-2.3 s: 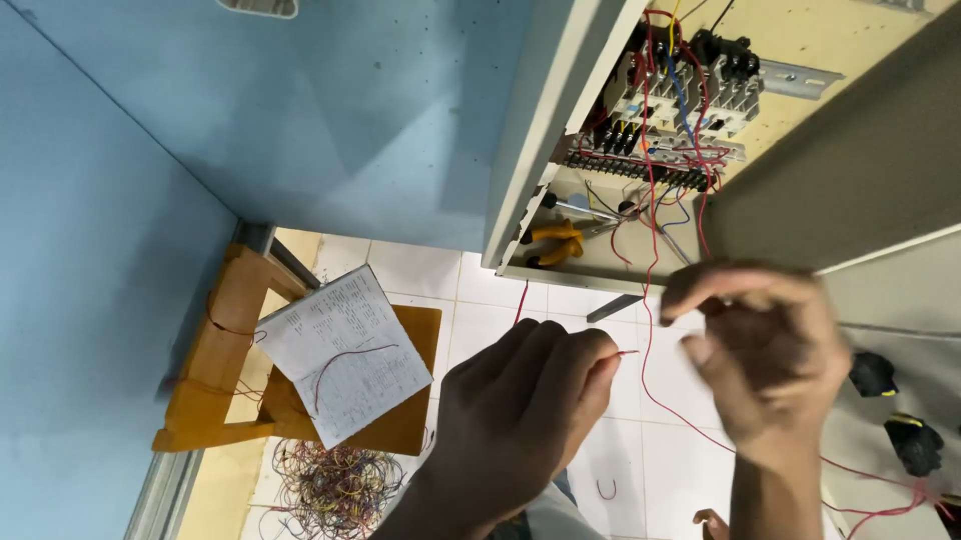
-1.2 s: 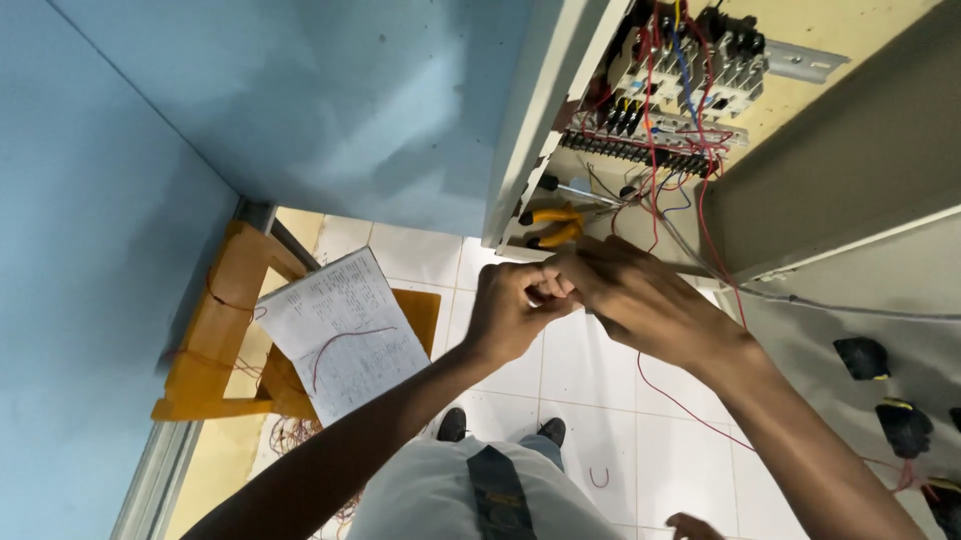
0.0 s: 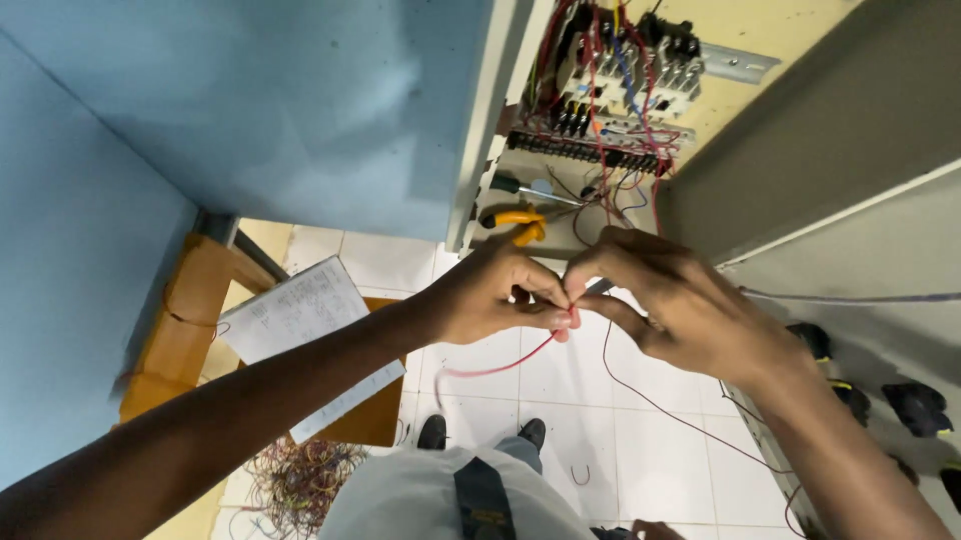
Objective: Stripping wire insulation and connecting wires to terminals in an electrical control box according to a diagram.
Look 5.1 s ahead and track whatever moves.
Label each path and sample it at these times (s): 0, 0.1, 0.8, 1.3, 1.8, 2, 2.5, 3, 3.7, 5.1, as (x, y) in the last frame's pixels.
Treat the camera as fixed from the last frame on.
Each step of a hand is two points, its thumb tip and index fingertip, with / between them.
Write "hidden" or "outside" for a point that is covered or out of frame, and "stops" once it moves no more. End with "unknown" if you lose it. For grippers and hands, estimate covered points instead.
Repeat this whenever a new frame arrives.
short red wire: (522, 359) (539, 351) (553, 326) (543, 351) (537, 383) (629, 260) (623, 298) (617, 335) (683, 421) outside
left hand: (571, 329)/(573, 329) (571, 320)/(571, 315) (585, 266)/(566, 275) (601, 295)/(601, 282) (642, 311)/(631, 312) (639, 279)/(624, 270) (613, 222)/(598, 235) (647, 307)/(627, 309) (692, 497)/(685, 496) outside
right hand: (595, 302)/(579, 293) (588, 302)/(579, 288) (575, 268)/(571, 254) (617, 296)/(609, 269) (667, 288)/(691, 263) (659, 262)/(667, 230) (625, 211)/(624, 184) (687, 334)/(695, 308) (704, 492)/(695, 500) outside

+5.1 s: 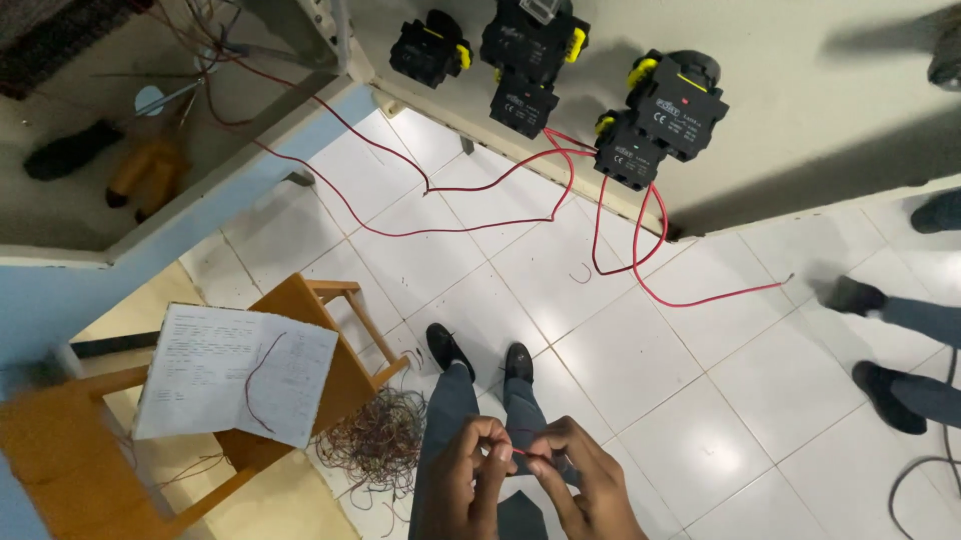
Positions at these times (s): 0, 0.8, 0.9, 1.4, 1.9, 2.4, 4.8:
short red wire: (521, 453) (446, 391) (418, 383) (355, 285) (459, 161) hidden hidden
left hand: (499, 438)/(510, 442) (420, 406)/(435, 397) (392, 393)/(403, 390) (330, 284)/(345, 291) (464, 140)/(464, 147) (498, 106)/(510, 130) (545, 116)/(541, 127)
right hand: (531, 455)/(531, 458) (445, 410)/(448, 407) (421, 404)/(421, 403) (425, 339)/(455, 318) (604, 191)/(660, 165) (632, 155)/(634, 152) (718, 224)/(726, 270)

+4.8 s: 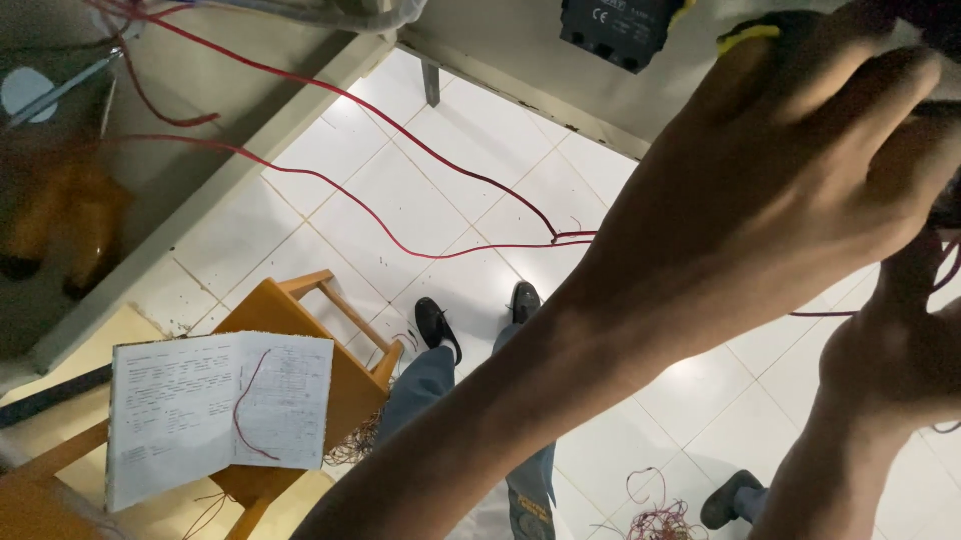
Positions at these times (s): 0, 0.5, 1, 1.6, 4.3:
long kinked red wire: (554, 235) (553, 220) (530, 242) (464, 287) hidden
left hand: (880, 123)/(893, 147) (869, 135)/(900, 145) (839, 140)/(872, 167) (831, 382)/(818, 393) (123, 186)/(91, 194)

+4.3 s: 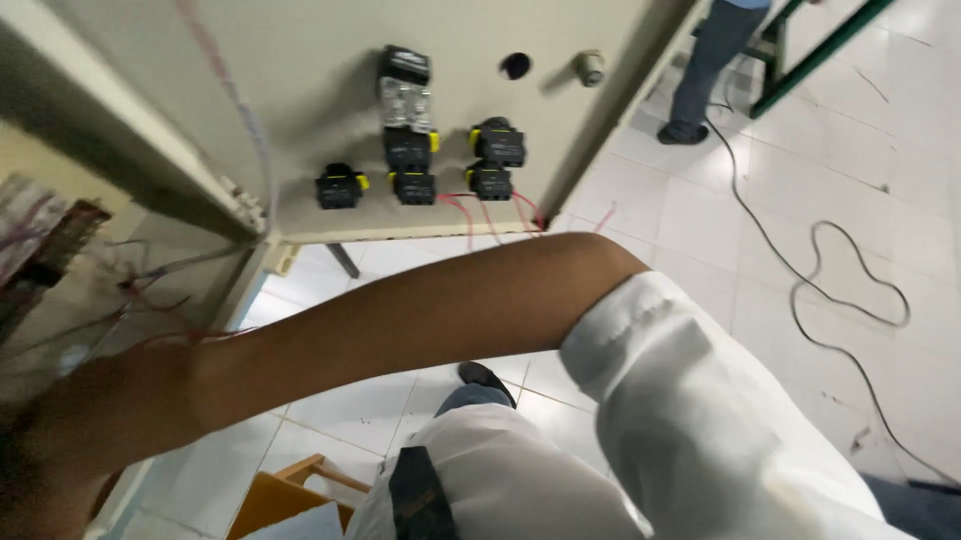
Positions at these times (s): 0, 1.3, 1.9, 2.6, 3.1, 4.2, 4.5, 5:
short red wire: hidden (52, 400) outside outside outside hidden hidden hidden
long kinked red wire: hidden (100, 491) outside outside outside outside outside outside
yellow-handled long-nose pliers: hidden (115, 479) (70, 505) outside outside outside outside outside
left hand: (133, 410)/(111, 429) outside outside outside outside outside outside outside
right hand: (8, 431)/(3, 444) (44, 397)/(60, 389) outside outside outside outside outside outside

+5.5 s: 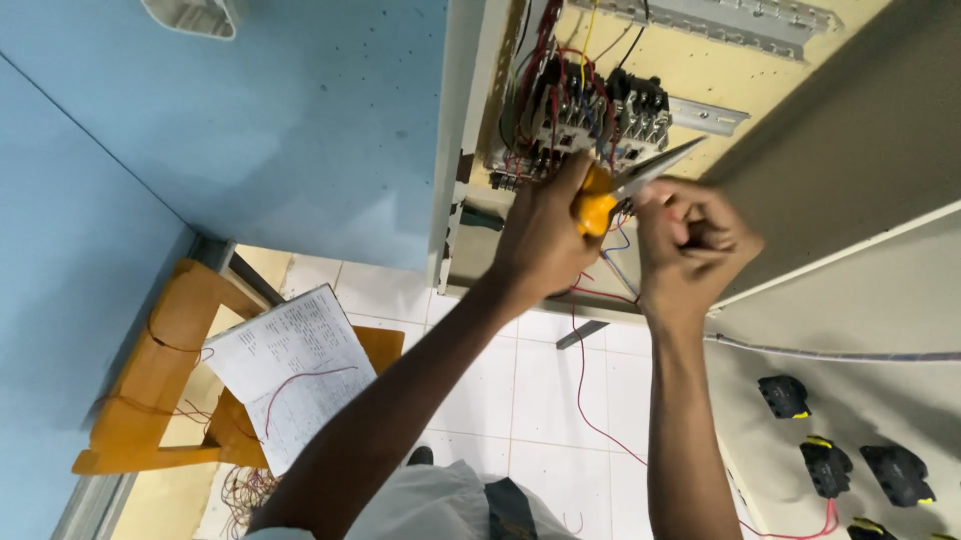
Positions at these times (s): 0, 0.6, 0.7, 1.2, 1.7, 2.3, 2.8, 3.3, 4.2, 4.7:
long kinked red wire: (631, 301) (587, 312) (595, 324) (627, 379) (667, 447) (731, 415) (713, 396) (640, 377) (747, 350) (702, 355)
yellow-handled long-nose pliers: (604, 201) (555, 356) (554, 391) (262, 361) (347, 423) (730, 276) (789, 253) (693, 226) (739, 235) (741, 267)
left hand: (604, 222)/(602, 166) (547, 377)/(543, 330) (570, 394)/(562, 386) (283, 410)/(301, 422) (390, 419)/(389, 431) (773, 305)/(771, 211) (870, 297)/(892, 188) (773, 250)/(780, 177) (739, 250)/(763, 166) (743, 219)/(769, 165)
right hand: (636, 185)/(647, 186) (606, 360)/(628, 378) (597, 385)/(599, 393) (761, 352)/(761, 382) (778, 369)/(764, 353) (880, 305)/(851, 309) (863, 296)/(845, 296) (775, 282)/(763, 284) (834, 252)/(829, 252) (807, 312)/(753, 336)

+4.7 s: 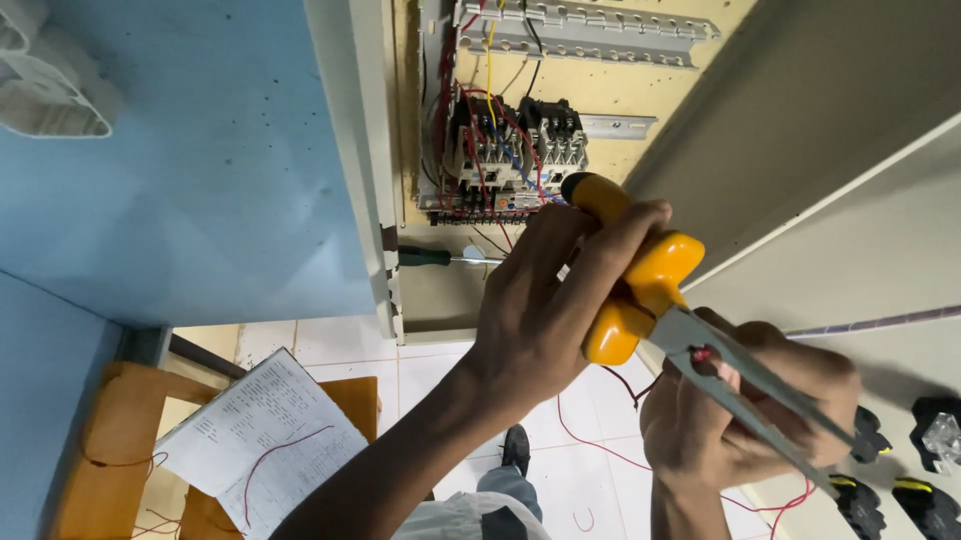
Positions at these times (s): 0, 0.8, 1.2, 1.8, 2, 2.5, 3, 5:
long kinked red wire: (637, 401) (637, 399) (650, 389) (608, 394) (608, 395) (603, 400) (603, 402) hidden
yellow-handled long-nose pliers: (652, 309) (592, 277) (562, 307) (598, 326) (601, 335) (605, 345) (585, 342) (623, 334)
left hand: (645, 257)/(653, 209) (621, 259)/(606, 196) (547, 329)/(560, 252) (575, 285)/(598, 236) (592, 289)/(597, 244) (588, 276)/(605, 236) (588, 262)/(593, 257) (636, 311)/(631, 262)
right hand: (718, 349)/(681, 365) (738, 380)/(753, 369) (733, 331)/(735, 329) (651, 361)/(641, 356) (651, 377)/(645, 395) (638, 397)/(681, 402) (619, 396)/(656, 392) (689, 360)/(679, 421)

